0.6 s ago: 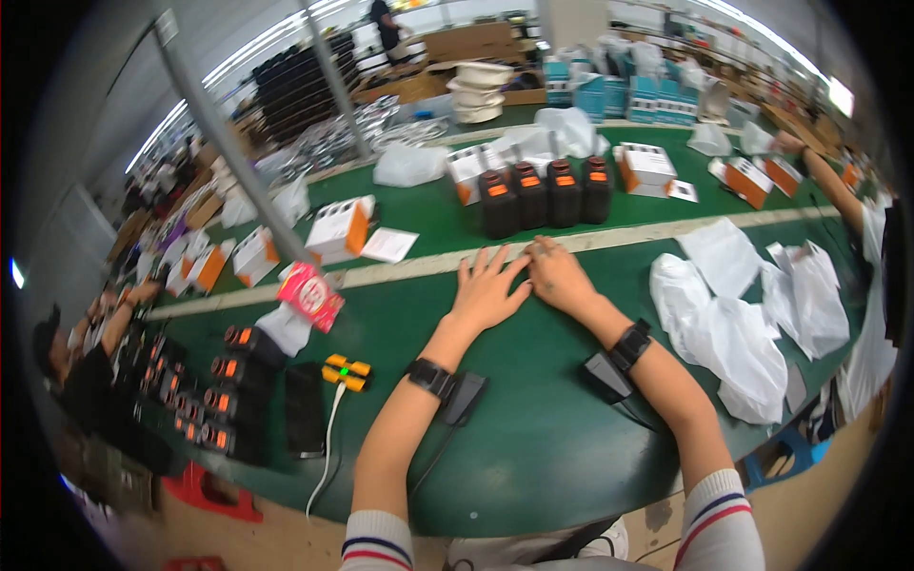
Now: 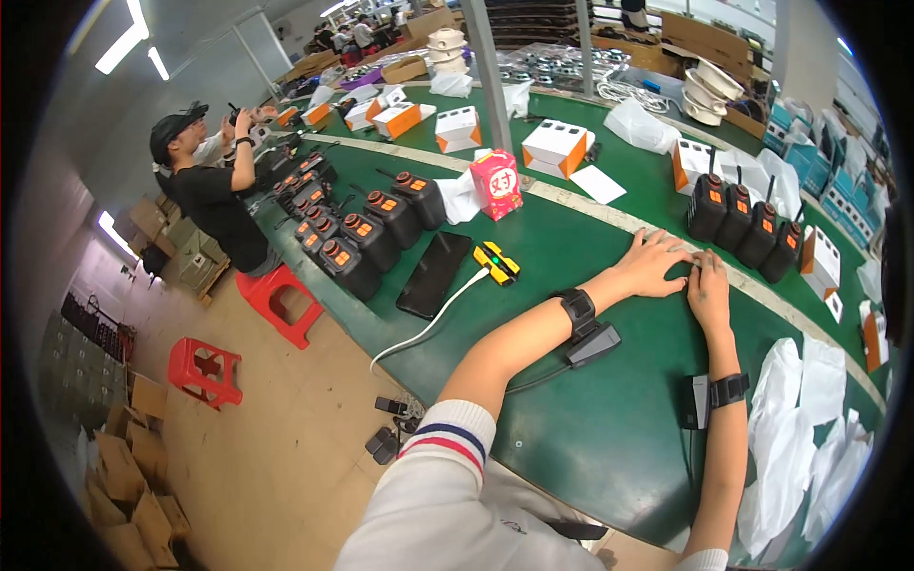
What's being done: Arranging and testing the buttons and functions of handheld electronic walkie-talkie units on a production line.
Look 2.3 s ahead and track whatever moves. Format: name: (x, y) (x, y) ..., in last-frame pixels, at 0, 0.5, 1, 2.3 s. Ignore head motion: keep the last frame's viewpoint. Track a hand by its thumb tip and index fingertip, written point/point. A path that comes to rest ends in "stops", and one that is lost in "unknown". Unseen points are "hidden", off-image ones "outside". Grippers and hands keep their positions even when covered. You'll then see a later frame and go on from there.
left hand: (678, 285)/(685, 259) (586, 450)/(599, 446) (535, 469)/(543, 456) (524, 441)/(536, 426)
right hand: (696, 269)/(697, 257) (690, 265)/(692, 251) (687, 263)/(692, 250) (671, 266)/(679, 250)

